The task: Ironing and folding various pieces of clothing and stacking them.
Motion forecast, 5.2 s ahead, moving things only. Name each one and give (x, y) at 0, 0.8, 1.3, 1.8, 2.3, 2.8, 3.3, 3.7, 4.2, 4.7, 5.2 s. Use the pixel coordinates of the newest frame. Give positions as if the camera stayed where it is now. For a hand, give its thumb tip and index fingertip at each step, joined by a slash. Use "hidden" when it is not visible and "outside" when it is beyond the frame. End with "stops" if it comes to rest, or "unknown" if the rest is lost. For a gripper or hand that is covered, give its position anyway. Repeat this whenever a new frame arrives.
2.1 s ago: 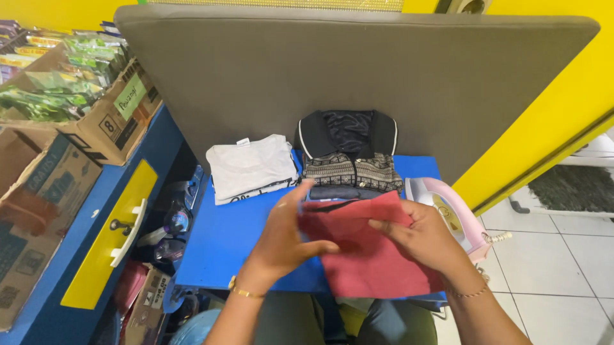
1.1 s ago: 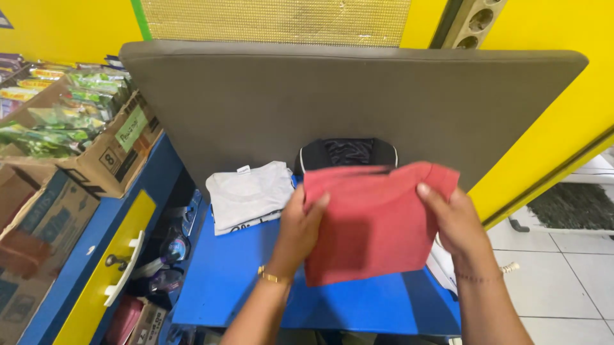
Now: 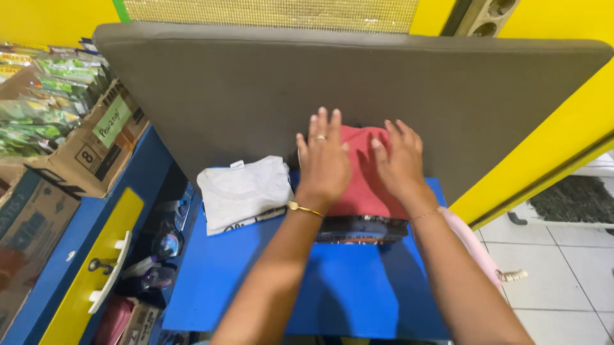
white and black printed T-shirt: (244, 192) (244, 192) (250, 190) (256, 189) (290, 273) (315, 303) (311, 318) (330, 299) (327, 291) (342, 296) (319, 293)
left hand: (345, 149)/(335, 113) (293, 190)/(281, 167) (260, 205)/(259, 196) (236, 209)/(241, 197) (264, 305)/(252, 272) (307, 287)/(329, 276) (301, 324)/(300, 303) (279, 294)/(259, 252) (325, 287)/(320, 264) (313, 291)/(308, 266) (280, 289)/(275, 265)
right hand: (375, 142)/(387, 123) (342, 190)/(354, 170) (319, 272)/(309, 261) (318, 260)/(304, 263) (310, 292)/(304, 258) (320, 305)/(332, 258) (342, 315)/(333, 289) (391, 287)/(386, 273) (323, 304)/(345, 265) (426, 277)/(424, 254) (417, 284)/(425, 262)

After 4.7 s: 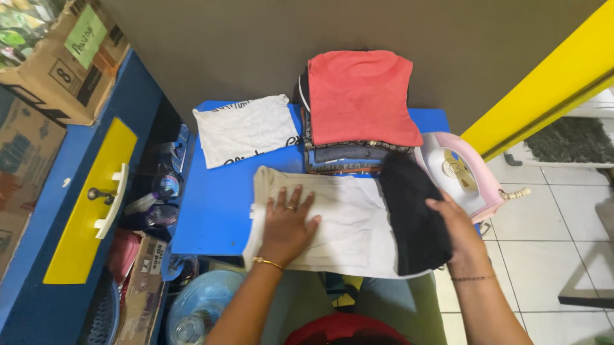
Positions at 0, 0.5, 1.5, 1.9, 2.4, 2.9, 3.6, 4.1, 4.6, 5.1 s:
white and black printed T-shirt: (347, 220) (324, 219) (322, 223) (324, 221) (324, 222) (321, 221) (321, 221) (321, 221) (317, 220) (315, 225)
left hand: (318, 218)/(313, 195) (286, 216)/(279, 195) (310, 208)/(299, 188) (309, 208)/(298, 187) (310, 208)/(300, 185) (301, 215)/(298, 187) (315, 197)/(305, 200) (331, 207)/(332, 184) (336, 202)/(317, 182) (331, 213)/(314, 192)
right hand: (429, 201)/(428, 182) (419, 210)/(429, 190) (406, 215)/(418, 208) (405, 214)/(413, 201) (321, 209)/(328, 184) (335, 208)/(341, 189) (331, 213)/(338, 192) (332, 217)/(334, 195) (358, 199)/(385, 177) (377, 216)/(403, 198)

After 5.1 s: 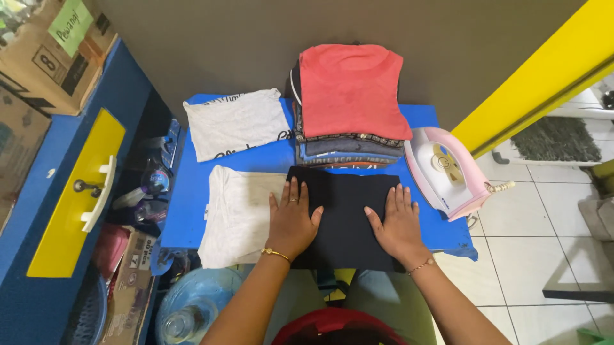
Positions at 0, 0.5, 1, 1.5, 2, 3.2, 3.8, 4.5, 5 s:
pink and white iron: (447, 172) (444, 171) (452, 176) (459, 204) (368, 201) (389, 252) (371, 197) (440, 168) (443, 161)
left hand: (321, 206)/(304, 186) (302, 177)/(280, 159) (293, 174)/(290, 167) (322, 204)/(307, 181) (313, 200)/(303, 181) (315, 197)/(304, 178) (313, 202)/(300, 183) stops
right hand: (366, 209)/(392, 192) (435, 144)/(461, 122) (448, 155)/(457, 149) (457, 185)/(463, 171) (360, 189)/(360, 171) (394, 259)/(386, 229) (365, 186)/(366, 168) (435, 136)/(455, 131) (353, 204)/(368, 182)

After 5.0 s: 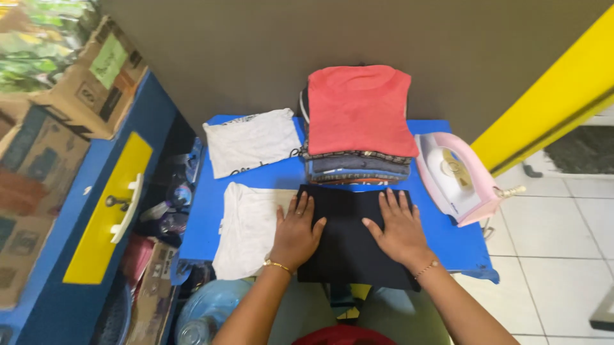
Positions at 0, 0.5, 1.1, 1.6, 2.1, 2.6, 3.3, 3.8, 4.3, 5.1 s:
white and black printed T-shirt: (317, 235) (317, 234) (319, 233) (318, 236) (318, 235) (318, 235) (318, 235) (320, 235) (354, 233) (311, 228)
left hand: (324, 219)/(311, 199) (311, 192)/(304, 187) (308, 190)/(299, 187) (313, 225)/(310, 206) (345, 220)/(339, 202) (337, 211)/(331, 199) (334, 209)/(326, 188) (340, 225)/(325, 202) (369, 224)/(353, 199) (236, 208)/(273, 196)
right hand: (365, 220)/(381, 198) (364, 219)/(381, 197) (365, 217)/(381, 196) (365, 218)/(381, 198) (368, 214)/(381, 194) (389, 200)/(394, 192) (370, 202)/(377, 188) (403, 230)/(419, 214) (446, 228)/(452, 204) (268, 206)/(276, 179)

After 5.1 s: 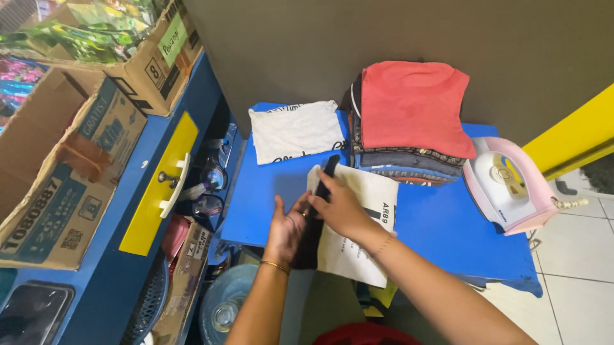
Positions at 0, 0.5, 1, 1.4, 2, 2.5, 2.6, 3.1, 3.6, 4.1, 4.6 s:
white and black printed T-shirt: (347, 222) (344, 223) (346, 224) (372, 236) stops
pink and white iron: (508, 183) (508, 183) (508, 183) (508, 183) (508, 183) (508, 183) (508, 183) (508, 183) (506, 184) (527, 236) (412, 206)
left hand: (277, 195)/(312, 187) (307, 213)/(305, 198) (313, 208)/(304, 190) (332, 218)/(335, 195) (387, 221)/(372, 195) (377, 216)/(371, 193) (377, 215)/(371, 193) (379, 215)/(370, 193) (383, 220)/(371, 195) (384, 221)/(371, 187) (385, 222)/(367, 186)
right hand: (311, 195)/(320, 170) (342, 236)/(353, 209) (387, 210)/(388, 195) (418, 219)/(426, 196) (428, 204)/(425, 210) (377, 223)/(391, 207) (378, 228)/(393, 207) (404, 246)/(419, 220) (506, 158)/(534, 135) (524, 211)/(535, 196) (402, 187)/(398, 172)

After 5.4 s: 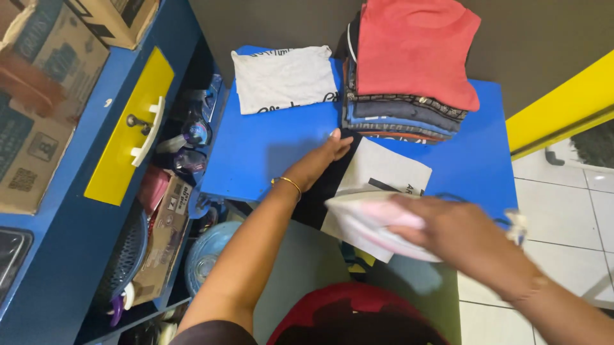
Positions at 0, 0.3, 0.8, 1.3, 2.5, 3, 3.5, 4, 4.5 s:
white and black printed T-shirt: (363, 193) (363, 193) (363, 193) (363, 193) (365, 197) (363, 201) (361, 195) (376, 203) (457, 1)
pink and white iron: (395, 225) (391, 227) (448, 189) (469, 176) (517, 152) stops
left hand: (338, 129)/(354, 137) (335, 133)/(350, 138) (369, 184)/(358, 146) (369, 184)/(363, 155) (377, 210)/(360, 180) (286, 200)/(351, 195) unknown
right hand: (397, 230)/(392, 196) (366, 259)/(358, 227) (439, 179)/(438, 159) (448, 155)/(454, 136) (398, 205)/(410, 196) (356, 254)/(331, 228) (408, 196)/(400, 184) (415, 204)/(412, 168) (491, 41)/(516, 9)

